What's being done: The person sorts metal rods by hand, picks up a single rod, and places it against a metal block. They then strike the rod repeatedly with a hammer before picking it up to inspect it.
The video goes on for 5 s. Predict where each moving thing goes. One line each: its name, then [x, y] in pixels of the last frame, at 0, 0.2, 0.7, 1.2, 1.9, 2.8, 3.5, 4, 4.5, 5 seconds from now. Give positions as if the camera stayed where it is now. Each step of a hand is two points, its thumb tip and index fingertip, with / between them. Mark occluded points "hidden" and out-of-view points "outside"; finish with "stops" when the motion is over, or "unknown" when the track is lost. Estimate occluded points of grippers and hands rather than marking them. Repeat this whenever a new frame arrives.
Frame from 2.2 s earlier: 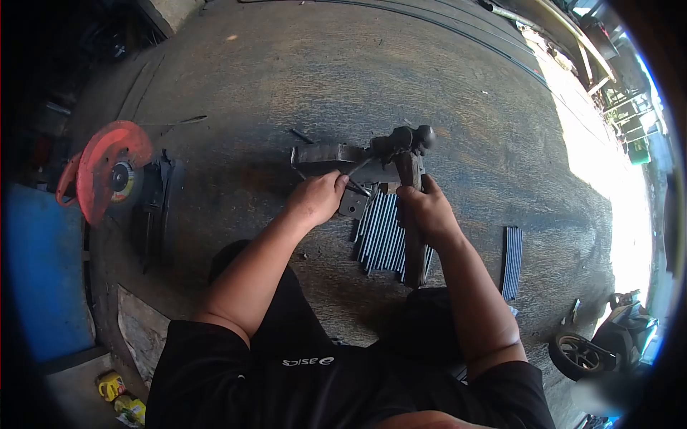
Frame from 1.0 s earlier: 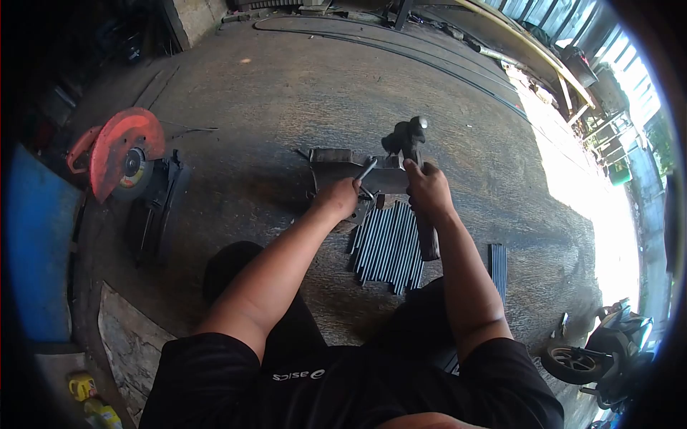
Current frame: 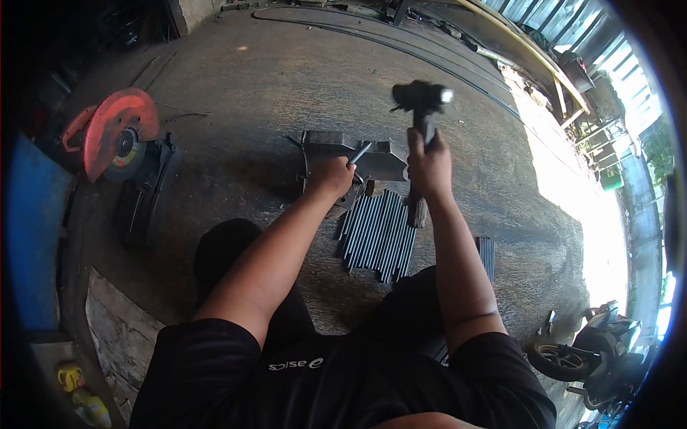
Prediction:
ball-peen hammer: [422, 131] [394, 148] [402, 158] [396, 151] [392, 157] [410, 144] [421, 130] [405, 156] [399, 156] [436, 124]
right hand: [411, 133]/[420, 142] [390, 153]/[404, 160] [398, 151]/[396, 166] [389, 150]/[404, 154] [384, 163]/[398, 164] [405, 143]/[407, 155] [412, 129]/[415, 143] [397, 154]/[401, 168] [387, 156]/[402, 164] [418, 125]/[420, 131]

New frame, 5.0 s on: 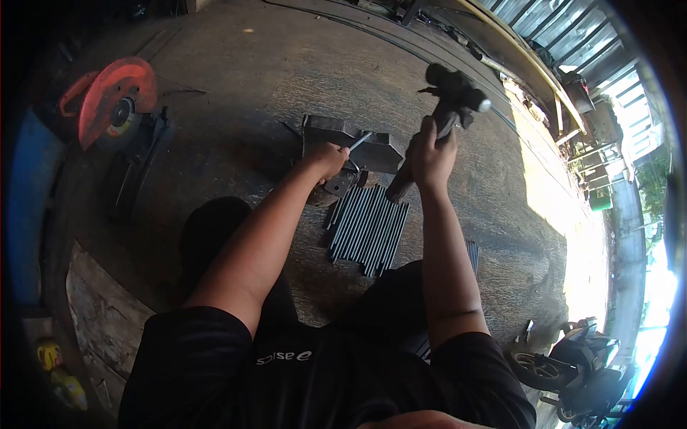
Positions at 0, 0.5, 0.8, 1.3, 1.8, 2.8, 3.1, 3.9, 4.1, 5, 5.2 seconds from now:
ball-peen hammer: [439, 122] [425, 113] [392, 147] [439, 122] [436, 110] [402, 146] [457, 114] [455, 113] [407, 149] [432, 111] [460, 114]
left hand: [347, 150]/[343, 162] [340, 148]/[331, 160] [344, 144]/[332, 155] [342, 144]/[332, 155] [346, 144]/[335, 154] [352, 148]/[340, 151] [348, 151]/[336, 155] [345, 149]/[334, 152] [349, 147]/[339, 147] [345, 153]/[335, 151] [343, 152]/[334, 152]
right hand: [421, 121]/[422, 127] [417, 113]/[415, 128] [388, 151]/[399, 159] [429, 116]/[424, 125] [428, 114]/[424, 129] [396, 152]/[406, 163] [458, 113]/[447, 125] [442, 109]/[433, 112] [400, 153]/[406, 166] [432, 112]/[423, 127] [450, 105]/[440, 119]

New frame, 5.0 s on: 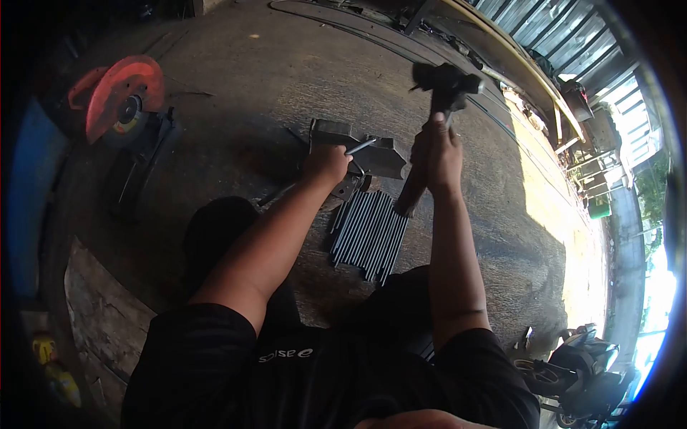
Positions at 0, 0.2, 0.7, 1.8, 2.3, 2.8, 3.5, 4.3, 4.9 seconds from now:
ball-peen hammer: [436, 117] [462, 119] [428, 131] [398, 156] [399, 158] [468, 118] [433, 129] [401, 154] [397, 152]
right hand: [436, 118]/[427, 132] [453, 110]/[443, 124] [426, 127]/[420, 143] [389, 160]/[397, 172] [394, 164]/[404, 171] [451, 113]/[447, 122] [416, 134]/[423, 137] [394, 157]/[404, 161] [388, 157]/[397, 160]

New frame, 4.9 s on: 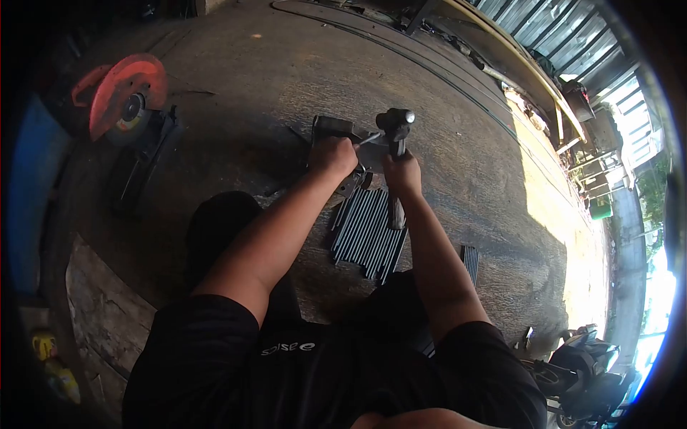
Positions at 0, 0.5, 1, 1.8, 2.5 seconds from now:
ball-peen hammer: [396, 149] [452, 111] [444, 114] [399, 163] hidden
short metal rod: [360, 144] [355, 143] [354, 145] [350, 149] [350, 157]
left hand: [357, 148]/[343, 154] [351, 145]/[339, 152] [350, 150]/[339, 155] [346, 152]/[335, 156] [340, 162]/[331, 168]
right hand: [387, 154]/[397, 158] [432, 105]/[433, 114] [432, 114]/[434, 126] [387, 168]/[388, 177] [331, 225]/[330, 231]

